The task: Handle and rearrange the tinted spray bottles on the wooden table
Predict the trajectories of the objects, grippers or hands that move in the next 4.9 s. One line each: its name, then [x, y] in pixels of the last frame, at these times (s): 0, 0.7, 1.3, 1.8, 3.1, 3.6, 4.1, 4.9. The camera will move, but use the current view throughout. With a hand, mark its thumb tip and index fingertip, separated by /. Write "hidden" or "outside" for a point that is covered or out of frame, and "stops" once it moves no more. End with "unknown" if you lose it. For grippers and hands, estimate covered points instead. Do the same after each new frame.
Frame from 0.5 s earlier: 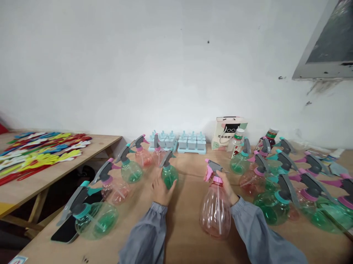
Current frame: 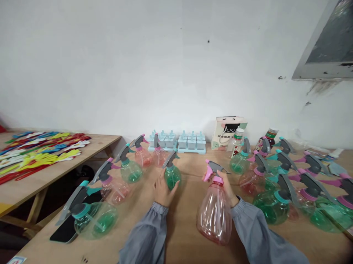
pink spray bottle: [215, 208] [208, 201] [218, 169] [226, 158] [225, 154] stops
green spray bottle: [172, 175] [172, 174] [173, 175] [174, 175] [225, 202] [217, 204] [209, 206] [223, 189]
pink spray bottle: [159, 155] [159, 155] [159, 155] [159, 155] [176, 185] [178, 188] stops
left hand: [176, 180]/[164, 168] [176, 180]/[165, 168] [176, 180]/[165, 168] [179, 182]/[168, 169] [183, 183]/[174, 173] [181, 187]/[176, 177] stops
right hand: [216, 168]/[206, 173] [209, 173]/[206, 175] [209, 172]/[222, 162] [217, 160]/[234, 154] [223, 163]/[212, 165] unknown

